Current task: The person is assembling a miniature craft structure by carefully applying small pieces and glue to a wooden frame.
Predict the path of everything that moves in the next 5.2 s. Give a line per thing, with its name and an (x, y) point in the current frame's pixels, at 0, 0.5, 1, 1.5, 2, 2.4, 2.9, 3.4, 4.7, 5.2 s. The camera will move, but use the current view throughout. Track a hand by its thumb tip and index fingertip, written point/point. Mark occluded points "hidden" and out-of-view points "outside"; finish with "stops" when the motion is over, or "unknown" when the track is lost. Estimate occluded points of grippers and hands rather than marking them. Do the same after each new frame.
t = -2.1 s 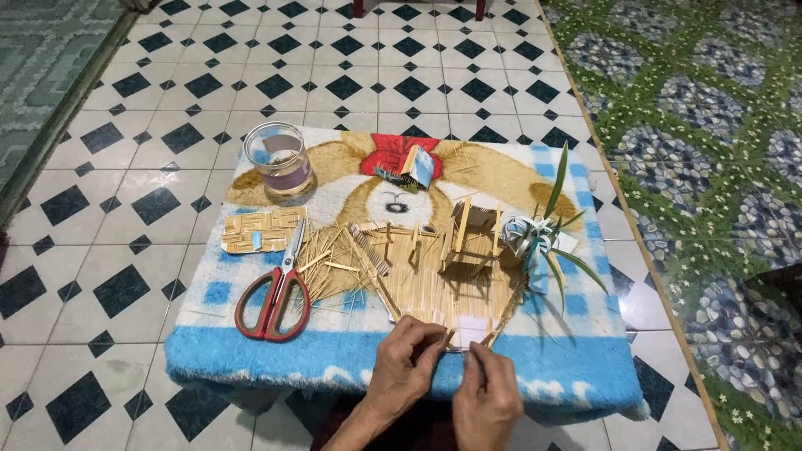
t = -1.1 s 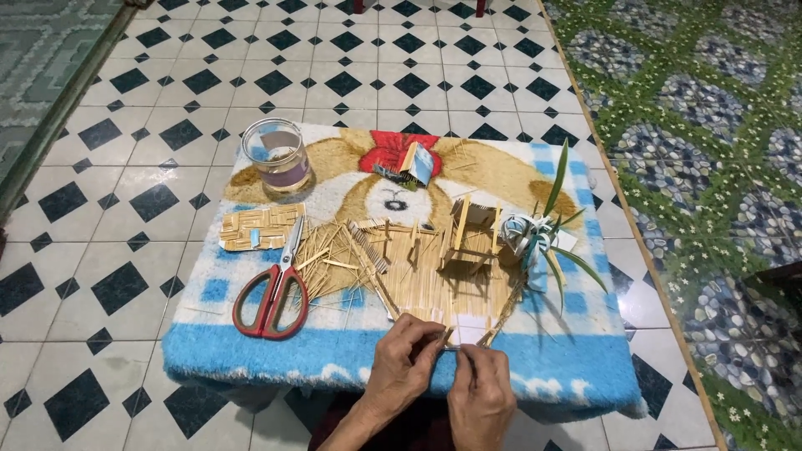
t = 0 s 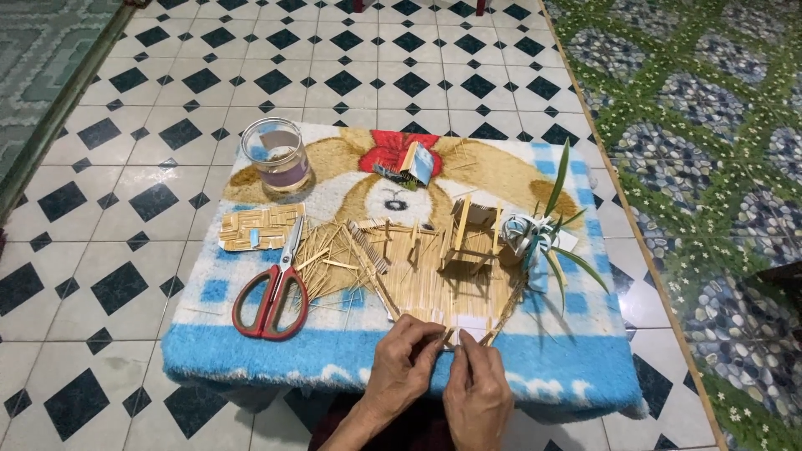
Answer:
left hand: (441, 346)/(444, 333) (439, 346)/(445, 333) (439, 347)/(445, 333) (438, 347)/(443, 331) (440, 346)/(445, 330) (438, 347)/(444, 330) (440, 346)/(444, 331) (438, 347)/(443, 331) (424, 379)/(430, 365) (367, 431)/(368, 427)
right hand: (461, 354)/(464, 338) (461, 354)/(463, 337) (462, 354)/(463, 339) (465, 361)/(465, 341) (460, 363)/(455, 338) (462, 359)/(461, 336) (462, 358)/(457, 338) (461, 359)/(456, 338) (522, 369)/(531, 367) (535, 352)/(541, 339)

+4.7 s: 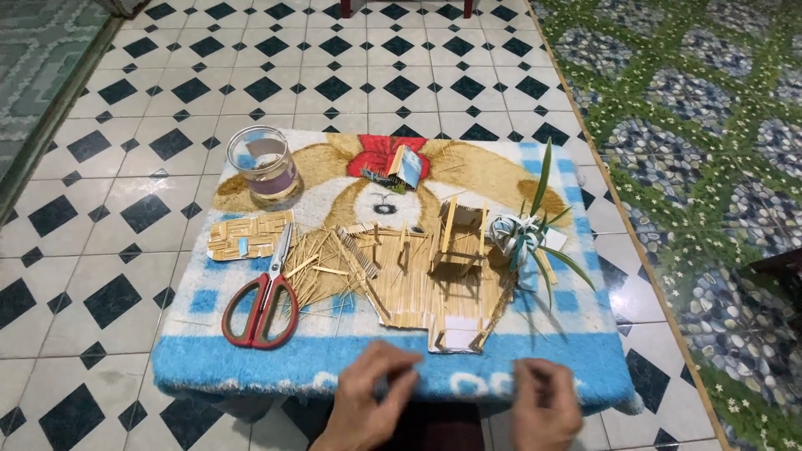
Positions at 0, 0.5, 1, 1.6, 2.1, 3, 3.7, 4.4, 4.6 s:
thin wooden toothpick: hidden hidden hidden hidden hidden hidden hidden (302, 221) (312, 246)
left hand: (419, 383)/(425, 369) (369, 439)/(371, 434) (350, 438)/(354, 436) (318, 306)/(309, 296) (322, 297)/(317, 293) (330, 296)/(327, 291) (311, 252)/(300, 249) (303, 234)/(304, 233) (309, 237)/(316, 241)
right hand: (519, 371)/(528, 368) (531, 354)/(537, 340) (529, 337)/(539, 327) (524, 337)/(535, 327) (522, 339)/(533, 326) (524, 333)/(535, 328) (520, 334)/(533, 327) (515, 337)/(526, 328) (517, 340)/(528, 330)

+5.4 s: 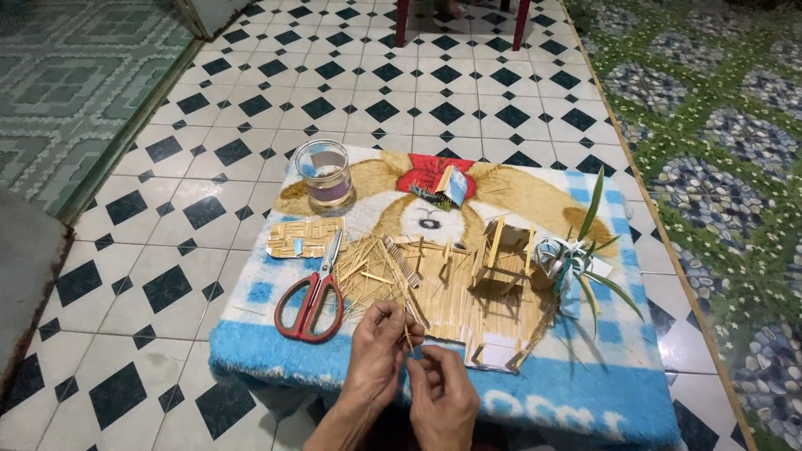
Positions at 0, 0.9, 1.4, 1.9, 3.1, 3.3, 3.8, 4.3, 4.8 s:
thin wooden toothpick: (409, 337) (419, 346) (409, 335) hidden hidden hidden (492, 351) stops
thin wooden toothpick: (405, 326) (395, 312) (358, 311) hidden (394, 318) (388, 317) stops
left hand: (404, 316)/(400, 311) (389, 303)/(386, 292) (356, 299)/(352, 286) (362, 310)/(362, 299) (397, 325)/(395, 312) (387, 322)/(384, 308) stops
right hand: (411, 365)/(421, 354) (426, 366)/(424, 371) (411, 352)/(412, 357) (427, 369)/(428, 365) (491, 418)/(495, 415) (508, 405)/(510, 408) (495, 378)/(499, 385) (492, 368)/(496, 377) (493, 369)/(498, 374)

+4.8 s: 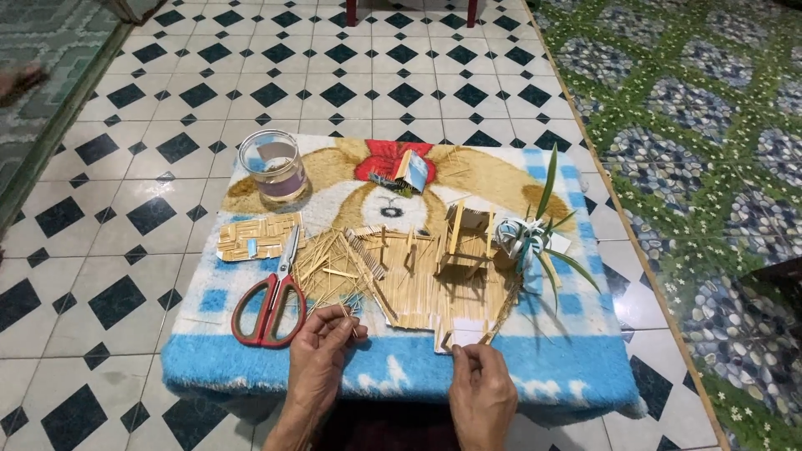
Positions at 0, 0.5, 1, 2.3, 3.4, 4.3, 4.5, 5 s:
thin wooden toothpick: (346, 314) (347, 316) (348, 317) (345, 314) (369, 323) hidden hidden (394, 335)
left hand: (347, 325)/(344, 310) (346, 327)/(344, 311) (346, 326)/(344, 312) (346, 325)/(343, 310) (372, 335)/(370, 320) (429, 363)/(426, 357) (430, 365)/(427, 357) (396, 341)/(395, 330)
right hand: (459, 355)/(464, 359) (467, 369)/(469, 353) (460, 368)/(460, 349) (461, 370)/(457, 359) (452, 366)/(461, 369) (432, 381)/(434, 381) (433, 381)/(432, 382) (463, 394)/(465, 397)

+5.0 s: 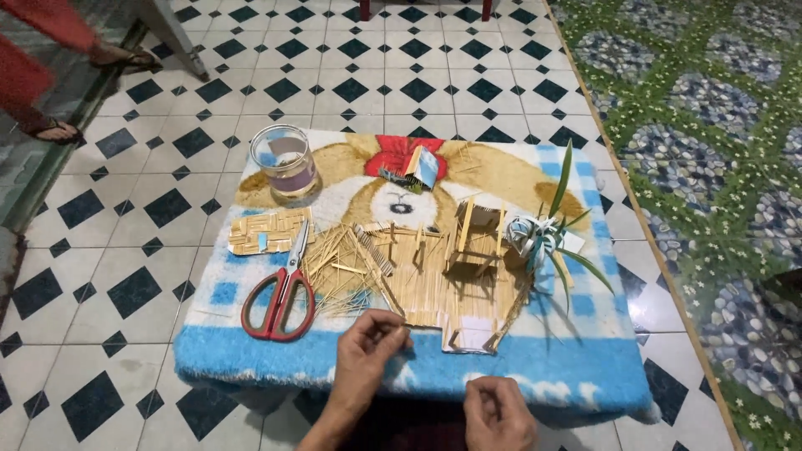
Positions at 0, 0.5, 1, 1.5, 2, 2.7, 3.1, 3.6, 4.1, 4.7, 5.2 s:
thin wooden toothpick: (454, 353) (467, 348) (466, 334) (464, 334) (462, 333) (460, 330) (460, 330) (459, 330) hidden hidden hidden
right hand: (473, 390)/(474, 393) (477, 376)/(480, 382) (474, 362)/(479, 369) (475, 362)/(480, 362) (474, 370)/(478, 353) (467, 365)/(469, 344) (467, 366)/(472, 346) (465, 366)/(467, 344) (465, 375)/(465, 365) (465, 372)/(465, 360) (466, 370)/(465, 357)

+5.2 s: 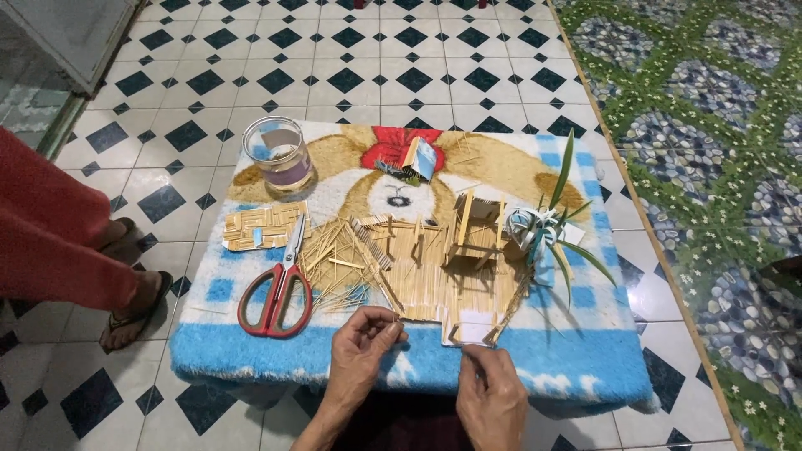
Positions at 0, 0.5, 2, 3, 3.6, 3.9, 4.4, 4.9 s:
thin wooden toothpick: (399, 319) (414, 338) (475, 365) (464, 330) stops
left hand: (398, 331)/(397, 321) (410, 344)/(409, 338) (387, 333)/(385, 311) stops
right hand: (468, 365)/(467, 352) (448, 376)/(452, 366) (482, 391)/(485, 395) (471, 358)/(473, 366) (473, 367)/(478, 358) (472, 373)/(469, 361) (474, 369)/(471, 353) (473, 369)/(474, 337)

